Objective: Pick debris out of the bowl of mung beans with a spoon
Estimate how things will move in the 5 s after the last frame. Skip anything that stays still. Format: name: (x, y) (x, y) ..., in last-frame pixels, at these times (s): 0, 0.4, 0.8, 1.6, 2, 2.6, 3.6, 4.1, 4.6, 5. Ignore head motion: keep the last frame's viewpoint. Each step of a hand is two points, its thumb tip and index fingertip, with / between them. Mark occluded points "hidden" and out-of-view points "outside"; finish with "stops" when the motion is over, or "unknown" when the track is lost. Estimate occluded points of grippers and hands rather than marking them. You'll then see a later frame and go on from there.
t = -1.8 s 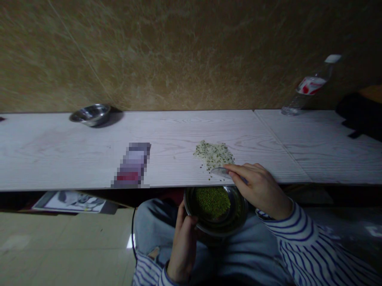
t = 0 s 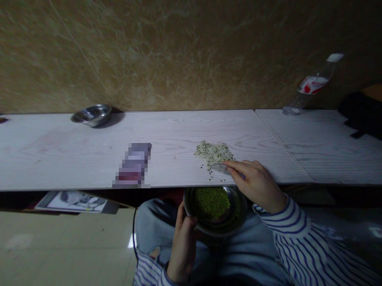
steel bowl of mung beans: (215, 208) (215, 209) (217, 208) (214, 208) (213, 207) (216, 208) (216, 208) (217, 208) (213, 209) (208, 209)
metal spoon: (221, 167) (222, 169) (227, 171) (224, 167) (218, 169) (223, 168) (217, 173) (222, 178) (216, 176) (224, 179)
left hand: (195, 214)/(190, 196) (195, 213)/(190, 196) (196, 215)/(191, 196) (195, 213)/(190, 195) (194, 213)/(190, 195) (196, 213)/(192, 195) (197, 212)/(191, 192) (197, 212)/(193, 195) (193, 213)/(189, 194) (188, 210)/(185, 191)
right hand: (230, 169)/(222, 164) (232, 171)/(222, 166) (238, 174)/(228, 168) (233, 168)/(224, 163) (228, 170)/(218, 165) (233, 170)/(223, 166) (226, 176)/(216, 170) (232, 181)/(222, 175) (227, 181)/(216, 174) (234, 185)/(226, 176)

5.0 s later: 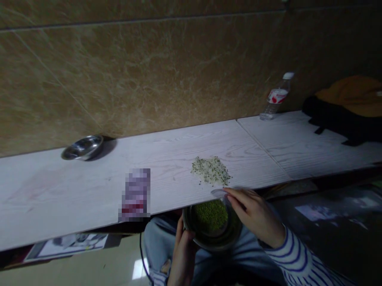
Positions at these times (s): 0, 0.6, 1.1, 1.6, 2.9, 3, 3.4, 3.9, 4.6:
steel bowl of mung beans: (212, 222) (210, 221) (234, 221) (224, 221) (208, 223) (209, 223) (207, 224) (204, 224) (207, 224)
metal spoon: (221, 193) (242, 187) (251, 186) (229, 184) (215, 176) (211, 178) (205, 182) (199, 191) (231, 193)
left hand: (194, 228)/(188, 209) (192, 223)/(187, 207) (219, 228)/(209, 208) (207, 229)/(199, 207) (189, 233)/(185, 211) (190, 233)/(185, 211) (189, 235)/(183, 212) (187, 236)/(181, 213) (193, 239)/(185, 214)
right hand: (230, 197)/(222, 190) (249, 199)/(245, 186) (261, 187)/(252, 185) (236, 186)/(228, 181) (222, 178)/(216, 172) (219, 182)/(212, 177) (212, 186)/(206, 181) (208, 195)/(199, 192) (242, 200)/(234, 193)

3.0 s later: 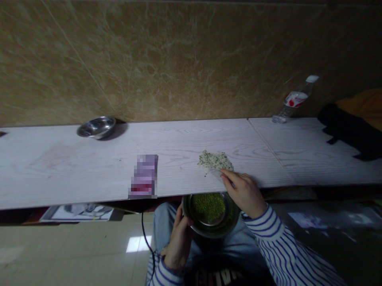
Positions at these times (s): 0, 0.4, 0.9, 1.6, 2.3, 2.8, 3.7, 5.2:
steel bowl of mung beans: (210, 213) (209, 213) (206, 212) (208, 213) (221, 218) (222, 215) stops
metal spoon: (218, 172) (211, 175) (205, 182) (236, 189) (249, 186) (241, 184) (225, 169) (228, 150)
left hand: (192, 218)/(189, 199) (191, 220)/(187, 200) (189, 220)/(185, 200) (194, 224)/(188, 202) (203, 220)/(196, 202) (205, 219)/(199, 200) (205, 217)/(198, 198) (206, 220)/(198, 199)
right hand: (225, 177)/(219, 171) (218, 179)/(212, 174) (213, 187)/(205, 183) (246, 196)/(239, 188) (259, 188)/(251, 186) (252, 182)/(245, 182) (233, 167)/(224, 168) (234, 153)/(228, 147)

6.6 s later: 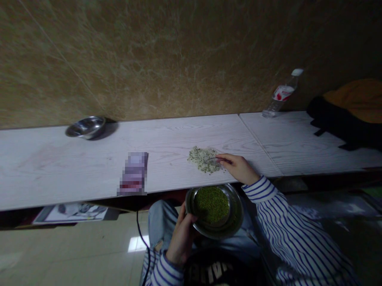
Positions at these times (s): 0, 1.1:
metal spoon: (214, 159) (220, 173)
right hand: (220, 162)/(213, 157) (230, 174)/(221, 170)

